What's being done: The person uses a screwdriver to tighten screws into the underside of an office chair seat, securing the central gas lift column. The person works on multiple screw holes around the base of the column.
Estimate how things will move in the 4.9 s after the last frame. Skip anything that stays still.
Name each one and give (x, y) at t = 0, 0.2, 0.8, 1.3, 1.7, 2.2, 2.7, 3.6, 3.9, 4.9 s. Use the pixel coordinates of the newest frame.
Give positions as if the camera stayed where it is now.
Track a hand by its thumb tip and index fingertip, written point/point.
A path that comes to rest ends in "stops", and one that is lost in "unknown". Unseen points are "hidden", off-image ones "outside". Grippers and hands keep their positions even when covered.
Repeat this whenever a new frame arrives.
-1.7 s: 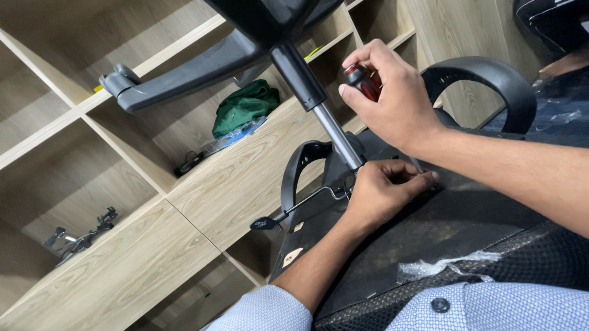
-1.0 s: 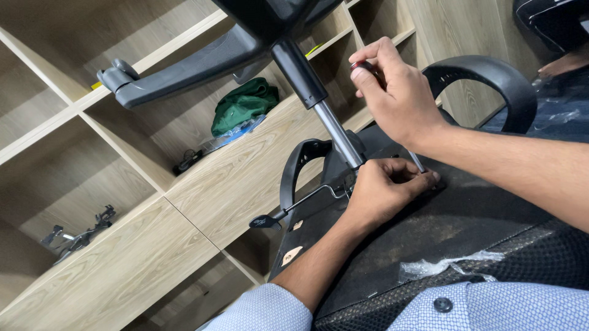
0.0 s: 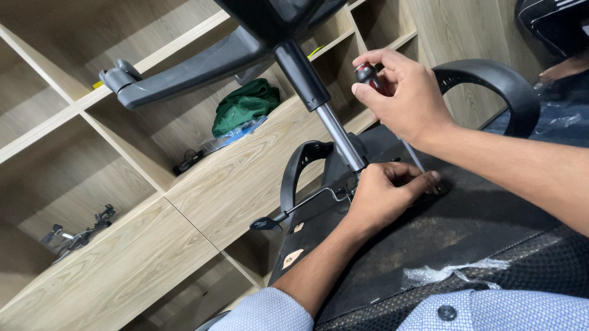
left hand: (434, 179)/(427, 190) (434, 177)/(428, 187) (431, 173)/(429, 185) (430, 172)/(430, 182) (432, 172)/(428, 180) (432, 173)/(429, 184) (434, 172)/(431, 185) (435, 174)/(431, 186) (433, 174)/(431, 187) (430, 171)/(437, 175)

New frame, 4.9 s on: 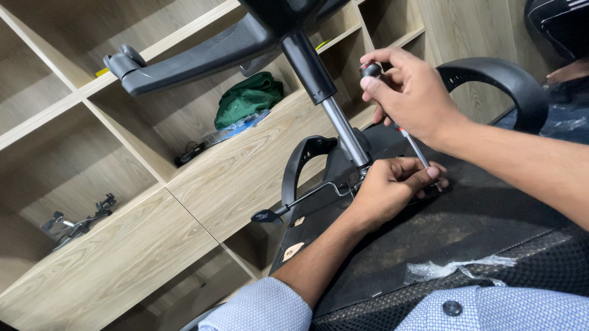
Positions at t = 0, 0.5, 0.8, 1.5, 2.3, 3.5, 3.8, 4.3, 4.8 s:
red and black screwdriver: (400, 124) (398, 125) (397, 127) (402, 124) (402, 125) (406, 130) (412, 132) (403, 135) (409, 131)
left hand: (437, 170)/(444, 175) (436, 173)/(439, 180) (436, 172)/(445, 171) (436, 177)/(447, 173) (439, 184)/(447, 175) (441, 186)/(447, 183) (439, 192)/(434, 189) (440, 198)/(444, 189) (440, 192)/(448, 181)
right hand: (367, 83)/(362, 63) (362, 89)/(363, 64) (365, 89)/(361, 65) (366, 86)/(362, 61) (364, 97)/(367, 67) (372, 89)/(371, 63) (372, 95)/(378, 69) (370, 100)/(368, 73) (371, 94)/(373, 64)

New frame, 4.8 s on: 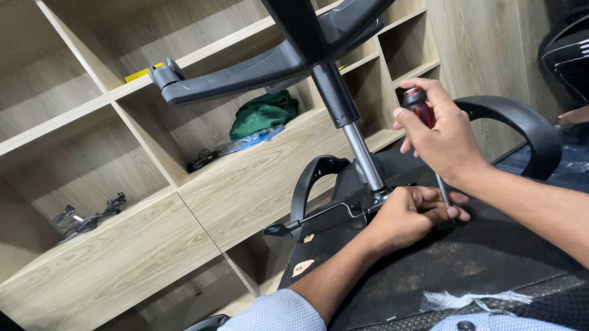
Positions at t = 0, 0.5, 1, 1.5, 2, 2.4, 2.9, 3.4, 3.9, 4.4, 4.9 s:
red and black screwdriver: (432, 152) (426, 154) (430, 155) (423, 149) (423, 148) (422, 147) (424, 147) (423, 146) (423, 142) (419, 142) (424, 140)
left hand: (456, 214)/(464, 204) (452, 211)/(454, 206) (459, 214)/(455, 207) (458, 203)/(454, 202) (450, 198)/(458, 191) (454, 196)/(454, 194) (455, 198)/(448, 198) (445, 195)/(445, 190) (446, 193)/(455, 187) (446, 190)/(450, 188) (450, 192)/(444, 190)
right hand: (398, 114)/(401, 86) (399, 115)/(400, 87) (394, 119)/(398, 92) (392, 119)/(395, 92) (393, 118)/(396, 86) (394, 108)/(393, 84) (396, 109)/(396, 87) (398, 105)/(396, 85) (399, 101)/(394, 79) (387, 110)/(397, 78) (390, 109)/(402, 79)

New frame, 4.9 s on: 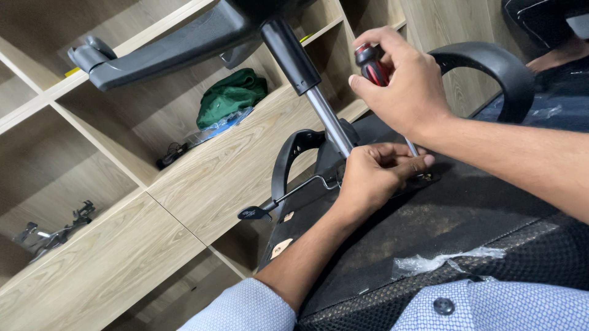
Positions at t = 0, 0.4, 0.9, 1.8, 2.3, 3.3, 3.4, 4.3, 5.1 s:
left hand: (427, 163)/(422, 161) (424, 160)/(433, 152) (424, 163)/(427, 155) (426, 165)/(429, 155) (431, 169)/(424, 170) (429, 164)/(431, 167) (428, 164)/(435, 160) (431, 162)/(437, 151) (432, 170)/(422, 170)
right hand: (355, 81)/(363, 46) (361, 73)/(356, 50) (356, 82)/(365, 51) (369, 64)/(365, 70) (365, 68)/(379, 50) (367, 64)/(365, 59) (366, 65)/(359, 64) (360, 73)/(370, 64) (354, 89)/(373, 76)

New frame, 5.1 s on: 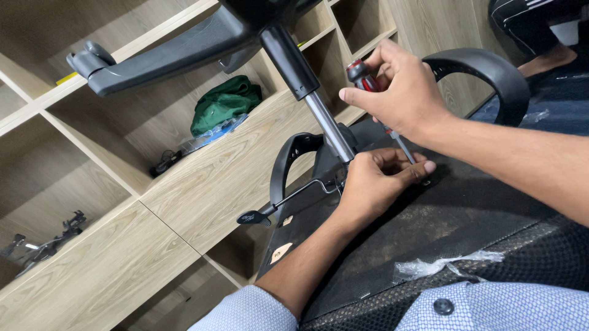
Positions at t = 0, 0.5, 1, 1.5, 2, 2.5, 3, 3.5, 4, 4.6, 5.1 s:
red and black screwdriver: (387, 123) (386, 123) (386, 121) (386, 121) (388, 119) (392, 116) (390, 116) (388, 117) (395, 113) (386, 119) (391, 116)
left hand: (425, 172)/(416, 172) (423, 168)/(433, 158) (423, 169)/(430, 160) (426, 166)/(422, 164) (423, 165)/(429, 161) (423, 166)/(432, 160) (425, 165)/(436, 159) (424, 165)/(435, 158) (424, 165)/(437, 157) stops
right hand: (348, 94)/(365, 81) (348, 91)/(358, 97) (357, 68)/(358, 94) (349, 88)/(369, 90) (355, 73)/(357, 77) (367, 50)/(351, 63) (354, 66)/(350, 72) (356, 64)/(349, 77) (365, 57)/(360, 69) (350, 69)/(349, 83) (361, 65)/(355, 86)

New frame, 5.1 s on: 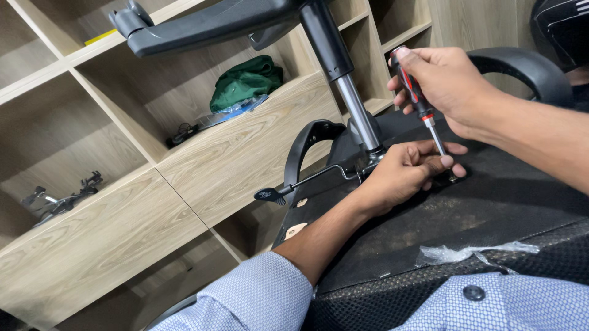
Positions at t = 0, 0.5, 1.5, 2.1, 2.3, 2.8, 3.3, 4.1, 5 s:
red and black screwdriver: (423, 109) (424, 109) (407, 132) (383, 126) (392, 122) (385, 121) (374, 128) (393, 120) (416, 131)
black office chair: (433, 194) (433, 194) (408, 194) (407, 192) (408, 192) (421, 183) (416, 189) (391, 195) (408, 210)
left hand: (451, 160)/(466, 152) (454, 159)/(462, 150) (291, 207)/(308, 207) (300, 210)/(323, 214) (312, 226)/(345, 228) (312, 232)/(323, 242) (289, 214)/(301, 210) (263, 263)/(272, 283) (435, 190)/(434, 187)
right hand: (401, 51)/(390, 73) (394, 58)/(392, 73) (367, 96)/(372, 111) (356, 85)/(358, 103) (357, 77)/(359, 96) (354, 81)/(356, 97) (348, 83)/(355, 96) (370, 78)/(377, 96) (380, 55)/(379, 91)

